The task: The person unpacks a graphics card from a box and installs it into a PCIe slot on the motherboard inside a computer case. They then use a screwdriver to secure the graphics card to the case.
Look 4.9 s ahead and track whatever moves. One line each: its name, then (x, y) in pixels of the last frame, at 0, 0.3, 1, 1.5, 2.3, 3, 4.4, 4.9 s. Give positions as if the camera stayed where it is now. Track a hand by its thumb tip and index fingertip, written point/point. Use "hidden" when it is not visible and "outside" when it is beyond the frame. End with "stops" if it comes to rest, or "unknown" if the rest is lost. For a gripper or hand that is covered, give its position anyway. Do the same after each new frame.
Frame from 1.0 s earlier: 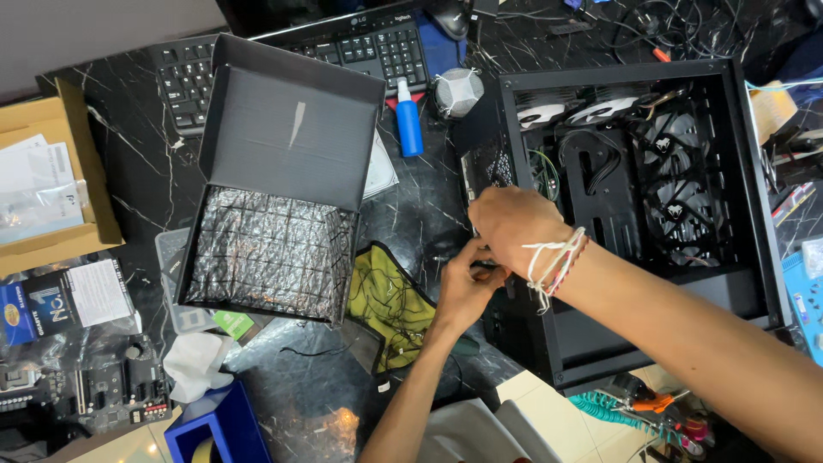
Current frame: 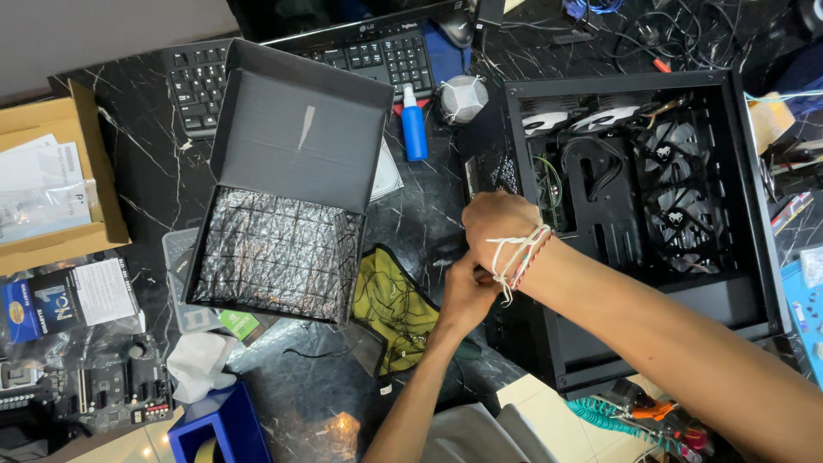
small metal screwdriver: hidden hidden hidden hidden (537, 249) (594, 261) (602, 290) (600, 288)
left hand: (504, 282)/(500, 258) (505, 281)/(501, 255) (510, 274)/(503, 252) (511, 275)/(512, 254) (509, 276)/(499, 237) (508, 277)/(496, 239) (599, 279)/(607, 282) (568, 259)/(568, 256)
right hand: (481, 231)/(489, 228) (495, 245)/(498, 238) (494, 251)/(501, 244) (502, 255)/(503, 245) (558, 258)/(589, 258) (619, 283)/(630, 300) (616, 304)/(627, 318) (624, 308)/(630, 323)

